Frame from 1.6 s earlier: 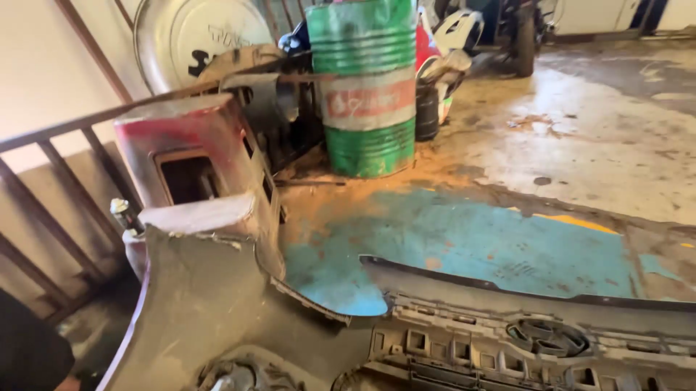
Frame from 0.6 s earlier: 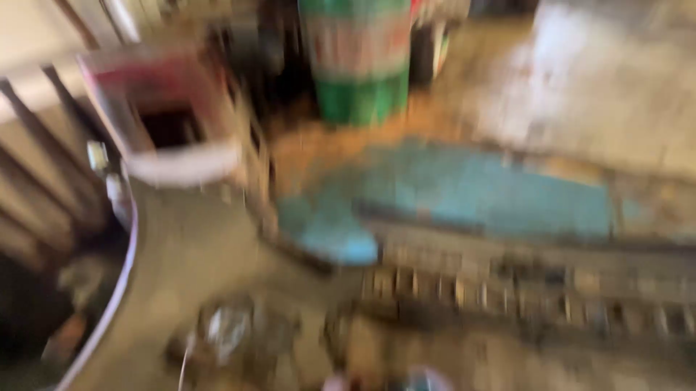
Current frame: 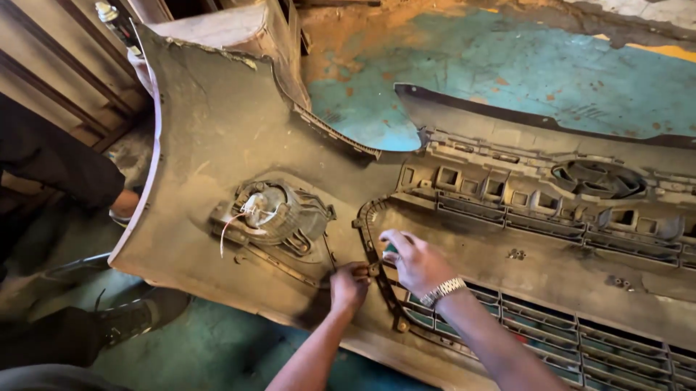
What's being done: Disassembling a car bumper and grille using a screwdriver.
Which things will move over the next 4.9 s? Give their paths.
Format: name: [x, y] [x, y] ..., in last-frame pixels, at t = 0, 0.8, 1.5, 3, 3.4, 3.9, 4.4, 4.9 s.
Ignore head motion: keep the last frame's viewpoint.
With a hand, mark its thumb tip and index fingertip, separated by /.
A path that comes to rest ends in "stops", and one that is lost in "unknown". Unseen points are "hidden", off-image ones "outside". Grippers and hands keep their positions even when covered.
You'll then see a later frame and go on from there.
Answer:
green-handled screwdriver: [391, 250] [405, 292] [405, 304] hidden hidden hidden hidden hidden
left hand: [364, 280]/[364, 266] [395, 319]/[398, 312] [392, 320]/[394, 313] [390, 315]/[392, 314] [388, 317]/[397, 305] [410, 323]/[407, 300] [412, 324]/[409, 307] [402, 322]/[399, 320]
right hand: [394, 255]/[386, 239] [423, 300]/[403, 278] [397, 313]/[398, 289] [379, 296]/[392, 294] [400, 323]/[400, 317] [411, 327]/[411, 319] [408, 328]/[413, 321] [395, 320]/[398, 309]

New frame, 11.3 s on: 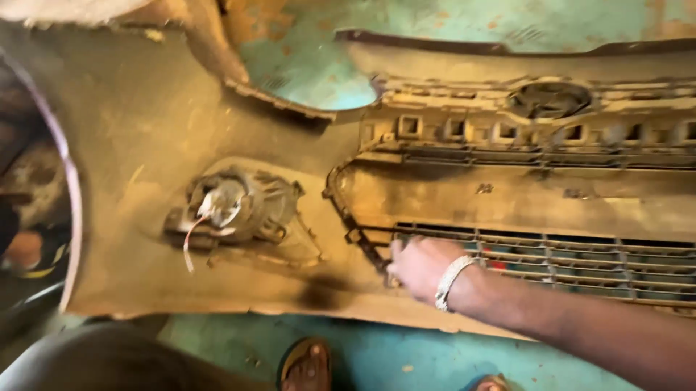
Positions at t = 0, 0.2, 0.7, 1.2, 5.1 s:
green-handled screwdriver: hidden hidden [411, 263] [456, 253] outside
right hand: [404, 284]/[401, 266] [411, 277]/[405, 271] [424, 263]/[421, 256] [462, 266]/[452, 241] outside

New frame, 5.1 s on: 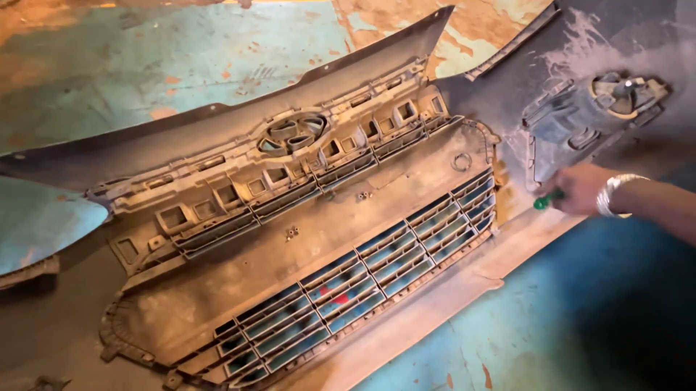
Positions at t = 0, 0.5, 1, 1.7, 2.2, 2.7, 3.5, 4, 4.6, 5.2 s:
green-handled screwdriver: [547, 200] [527, 215] hidden hidden [518, 198] [529, 192] [551, 182] [548, 183] hidden hidden
right hand: [553, 208]/[539, 195] [554, 215]/[523, 212] [418, 199]/[416, 196] [402, 180]/[408, 176] [506, 185]/[526, 183] [518, 190]/[531, 195] [547, 165]/[545, 161] [495, 221]/[495, 211] [499, 213]/[501, 211] [496, 217]/[497, 218]

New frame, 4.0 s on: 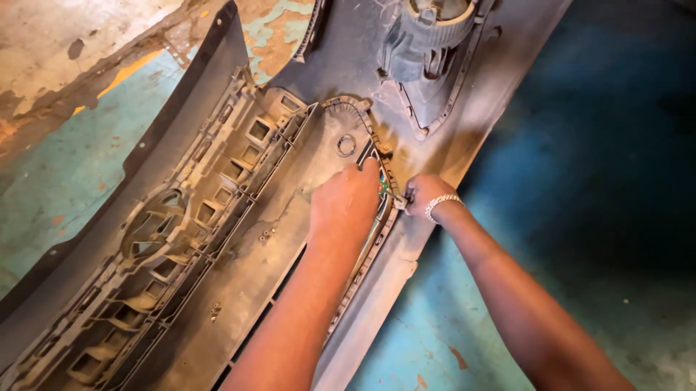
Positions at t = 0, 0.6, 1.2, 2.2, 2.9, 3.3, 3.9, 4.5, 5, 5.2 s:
left hand: [364, 185]/[363, 179] [369, 184]/[367, 188] [389, 183]/[390, 176] [380, 184]/[375, 171] [378, 183]/[373, 181] [370, 189]/[372, 185] [381, 186]/[372, 180] [400, 181]/[397, 185] [400, 180]/[395, 181] [398, 178]/[395, 180]

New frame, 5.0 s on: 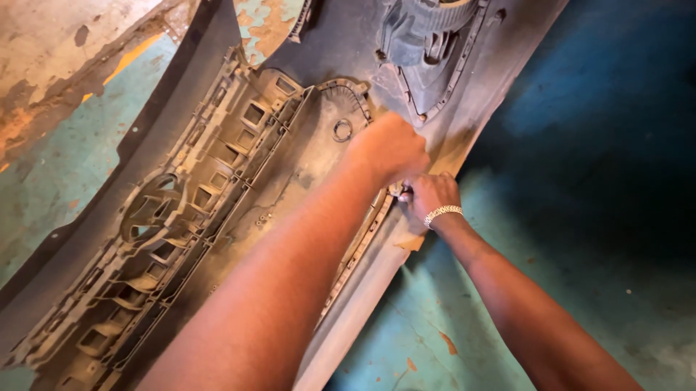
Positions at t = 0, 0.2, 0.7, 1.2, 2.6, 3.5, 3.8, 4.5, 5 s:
green-handled screwdriver: hidden hidden [393, 178] [390, 179] hidden [327, 341] stops
left hand: [402, 165]/[397, 167] [401, 163]/[397, 165] [386, 162]/[387, 158] [380, 165]/[384, 155] [359, 206]/[352, 208] [311, 356]/[323, 359] [316, 356]/[325, 361] stops
right hand: [410, 198]/[408, 194] [409, 197]/[409, 194] [408, 196]/[407, 193] [408, 195]/[408, 193] [399, 195]/[403, 190] [396, 201]/[385, 199] [390, 197]/[390, 193] [393, 200]/[383, 196] [384, 201]/[385, 197]

